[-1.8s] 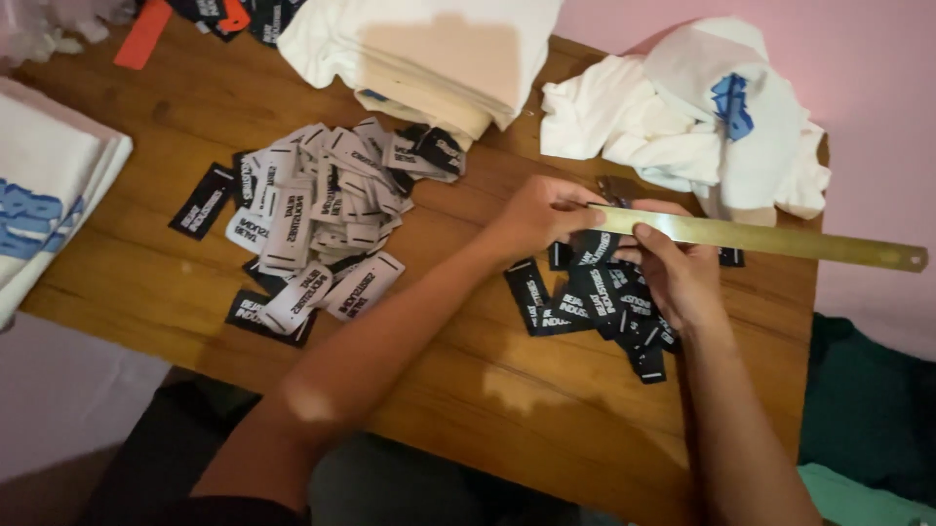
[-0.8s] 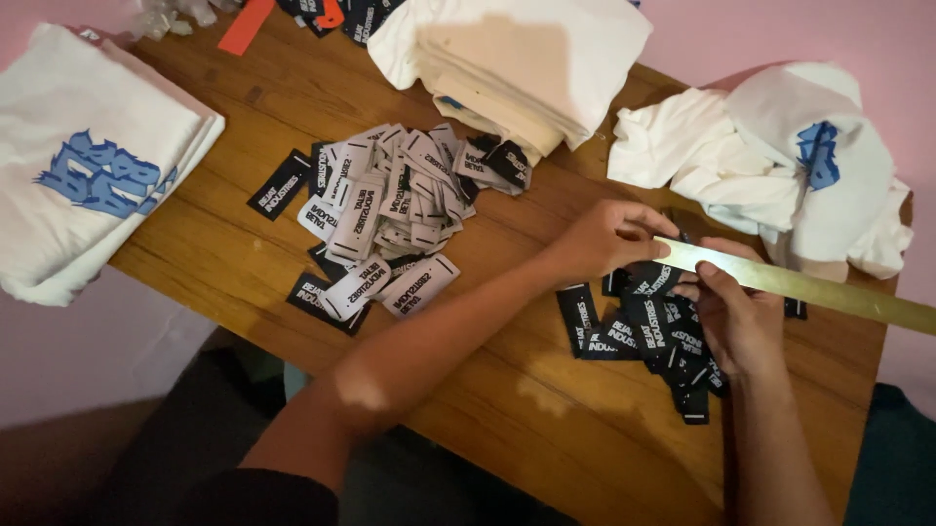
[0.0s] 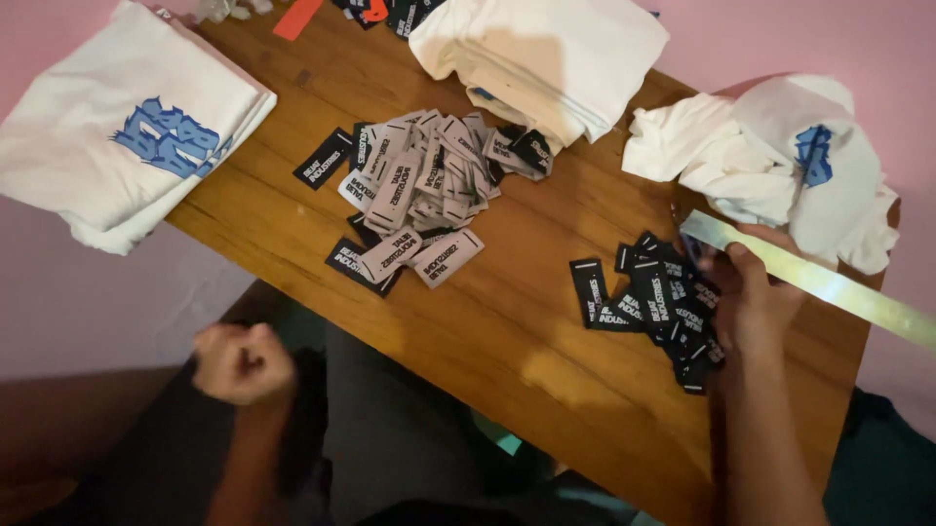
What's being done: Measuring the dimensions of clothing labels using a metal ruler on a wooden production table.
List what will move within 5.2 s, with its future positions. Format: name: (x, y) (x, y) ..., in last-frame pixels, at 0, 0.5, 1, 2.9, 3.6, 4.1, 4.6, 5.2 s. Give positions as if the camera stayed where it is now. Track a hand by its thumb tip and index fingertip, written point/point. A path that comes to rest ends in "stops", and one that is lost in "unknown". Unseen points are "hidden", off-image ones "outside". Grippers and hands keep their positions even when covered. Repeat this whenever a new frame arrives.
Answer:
metal ruler: (826, 285) (768, 272) (602, 170) (580, 172) (576, 160) (546, 138) (581, 158) (596, 159)
black clothing label: (696, 251) (604, 241) (470, 170) (474, 183) (460, 174) (471, 160) (523, 172) (488, 196)
pile of mostly grey labels: (418, 190) (418, 190) (418, 190) (418, 190) (418, 190) (418, 190) (419, 175) (389, 128)
left hand: (256, 324)/(258, 363) (236, 380)/(195, 372) (286, 422)/(256, 381) unknown
right hand: (733, 242)/(744, 231) (640, 235)/(647, 220) (505, 146)/(506, 128) (502, 156)/(512, 149) (483, 150)/(494, 135) (494, 134)/(496, 122) (544, 158)/(556, 142) (513, 182)/(526, 164)

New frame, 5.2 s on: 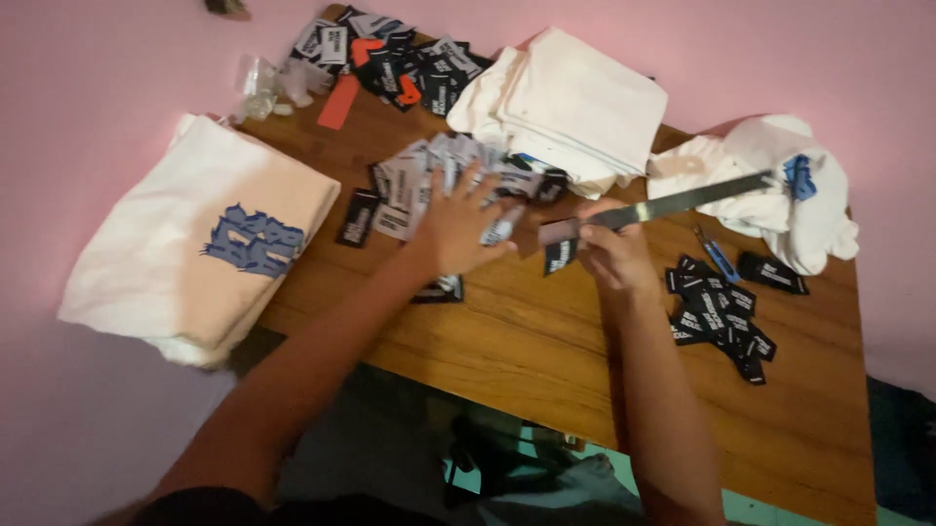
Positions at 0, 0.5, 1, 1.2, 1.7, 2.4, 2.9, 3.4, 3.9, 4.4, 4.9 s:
metal ruler: (658, 207) (690, 222) (683, 218) (671, 222) (660, 241) (645, 240) (650, 242) (658, 242) (649, 235) (675, 241) (660, 242)
black clothing label: (559, 250) (562, 225) (559, 218) (551, 214) (552, 214) (539, 214) (536, 212) (535, 213) (536, 209) (542, 203) (544, 206)
pile of mostly grey labels: (431, 197) (390, 172) stops
left hand: (515, 249)/(512, 207) (513, 242)/(507, 132) (562, 196)/(560, 195) (561, 193)/(555, 190) (555, 188)/(557, 193) (541, 190)/(551, 191) (532, 187)/(544, 181) (544, 189)/(554, 190) (545, 186)/(550, 181) stops
right hand: (583, 235)/(589, 218) (579, 204)/(583, 191) (581, 201)/(591, 184) (577, 204)/(589, 184) (629, 204)/(632, 206) (608, 202)/(627, 191) (598, 197)/(609, 197) (602, 195)/(598, 204) (606, 189)/(593, 220) (613, 198)/(606, 220) (596, 204)/(597, 218)

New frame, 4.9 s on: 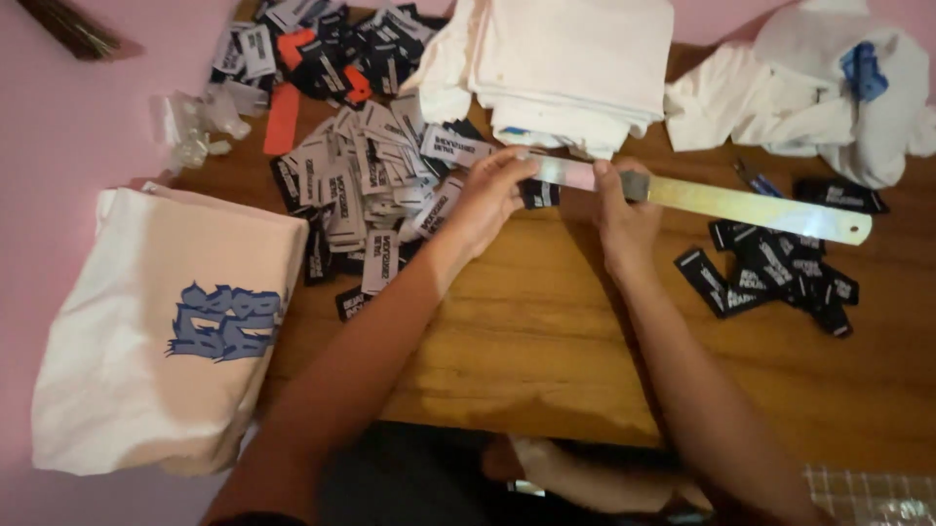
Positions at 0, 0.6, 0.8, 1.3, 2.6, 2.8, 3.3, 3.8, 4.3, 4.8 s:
metal ruler: (690, 196) (659, 107) (673, 106) (652, 109) (619, 98) (626, 100) (604, 100) (608, 103) (613, 115) (619, 116)
black clothing label: (540, 187) (515, 156) (516, 155) (514, 151) (475, 140) (475, 139) (473, 142) (472, 141) (477, 142) (486, 146)
pile of black labels: (769, 272) (769, 272) (739, 256) (627, 307) (546, 314) (546, 314) (546, 314) (630, 326) (727, 289) (727, 289)
blue thread snips: (759, 181) (759, 181) (755, 182) (628, 216) (516, 231) stops
neat stack of black labels: (839, 196) (839, 196) (824, 193) (685, 232) (567, 214) (564, 220) (618, 203) (668, 188) stops
left hand: (544, 163)/(537, 154) (494, 132)/(492, 133) (494, 132)/(494, 131) (488, 125)/(486, 122) (460, 121)/(466, 120) (456, 118)/(460, 115) (452, 118)/(455, 109) (452, 119)/(455, 111) (458, 116)/(462, 103) (464, 118)/(464, 110)
right hand: (601, 164)/(605, 180) (725, 193)/(767, 148) (720, 235)/(751, 171) (595, 285)/(617, 224) (582, 203)/(588, 171) (555, 254)/(536, 216) (568, 238)/(568, 203) (542, 380)/(517, 328) (607, 212)/(618, 172) (587, 161)/(588, 167)

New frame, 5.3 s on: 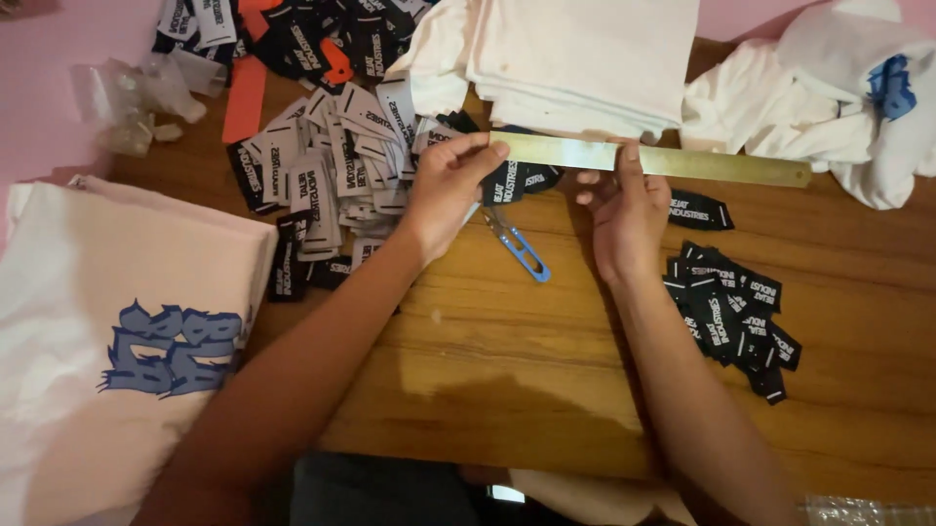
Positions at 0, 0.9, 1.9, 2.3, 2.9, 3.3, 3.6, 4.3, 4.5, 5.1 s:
black clothing label: (505, 175) (499, 175) (493, 168) (493, 174) (492, 173) (505, 163) (503, 158) (496, 162) (501, 167) (525, 180)
left hand: (502, 150)/(499, 140) (496, 149)/(499, 141) (502, 142)/(500, 133) (505, 142)/(505, 137) (506, 148)/(505, 138) (505, 150)/(501, 133) (499, 150)/(493, 144) (445, 101)/(497, 129) (448, 111)/(499, 124) (453, 116)/(544, 155)
right hand: (631, 147)/(614, 148) (629, 149)/(615, 137) (605, 165)/(610, 155) (607, 159)/(613, 147) (608, 162)/(615, 155) (607, 162)/(614, 157) (606, 163)/(612, 157) (601, 157)/(608, 149) (603, 155)/(604, 172) (607, 157)/(613, 167)

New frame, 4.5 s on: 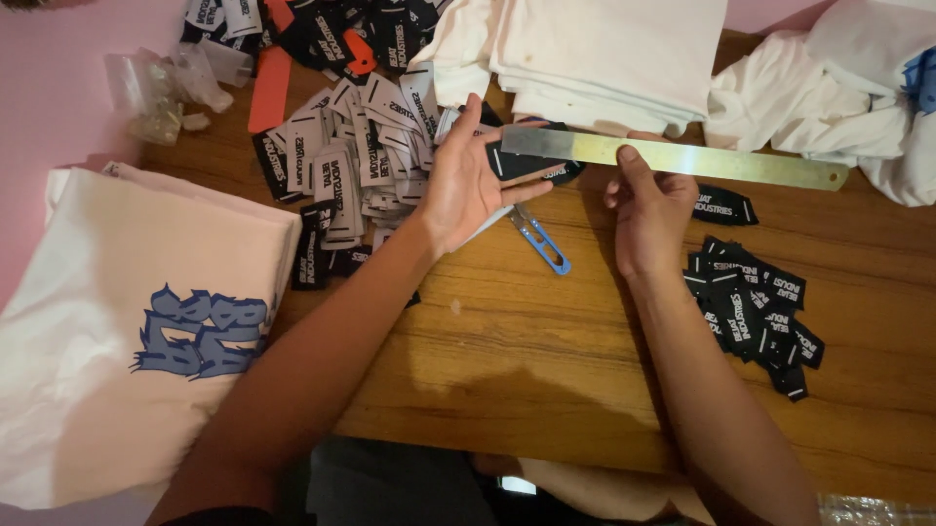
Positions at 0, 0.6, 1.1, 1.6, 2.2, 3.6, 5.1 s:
metal ruler: (673, 158) (691, 150) (709, 149) (719, 148) (714, 153) (685, 45) (722, 224)
black clothing label: (524, 158) (548, 170) (549, 170) (550, 171) (561, 168) (774, 328) hidden
left hand: (474, 101)/(522, 115) (479, 105)/(566, 146) (486, 109)/(566, 148) (490, 110)/(568, 147) (541, 169)/(555, 149) (481, 109)/(497, 89) (523, 138)/(526, 116)
right hand: (625, 147)/(627, 164) (630, 149)/(636, 159) (631, 149)/(632, 143) (637, 149)/(636, 143) (631, 148)/(638, 135) (811, 323)/(850, 294) (655, 158)/(640, 156)

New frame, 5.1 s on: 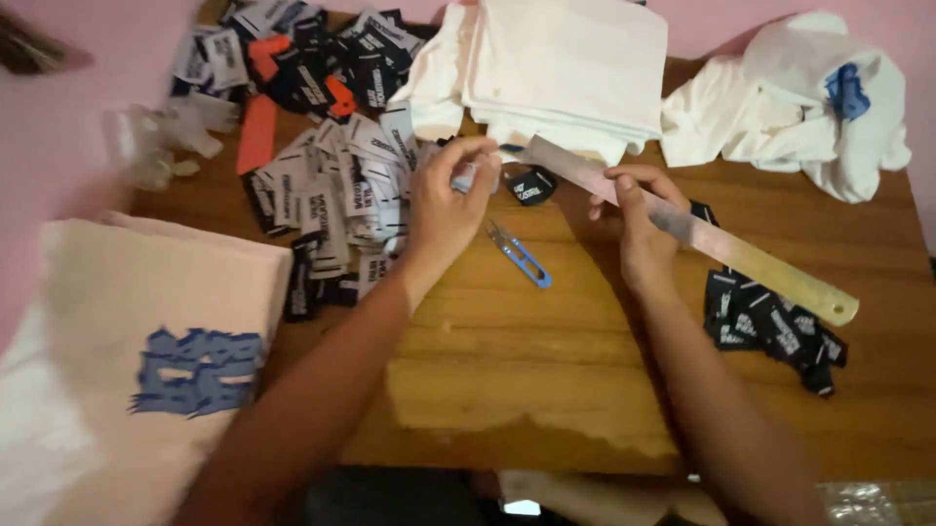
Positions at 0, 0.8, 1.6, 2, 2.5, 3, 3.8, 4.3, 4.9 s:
metal ruler: (687, 228) (691, 216) (679, 224) (680, 226) (681, 209) (644, 200) (661, 205) stops
black clothing label: (531, 184) (531, 184) (531, 184) (531, 184) (531, 184) (499, 172) (507, 162) (535, 192) (519, 177)
left hand: (500, 163)/(501, 143) (536, 218)/(519, 157) (535, 213)/(521, 163) (534, 213)/(521, 164) (516, 205)/(520, 196) (488, 173)/(491, 177) (499, 170)/(486, 157) (524, 207)/(527, 145) (521, 190)/(516, 152)
right hand: (621, 173)/(607, 172) (629, 158)/(625, 161) (613, 160)/(610, 161) (607, 162)/(606, 160) (631, 167)/(630, 163) (618, 178)/(614, 170) (587, 182)/(598, 178) (562, 203)/(573, 163) (585, 190)/(597, 159)

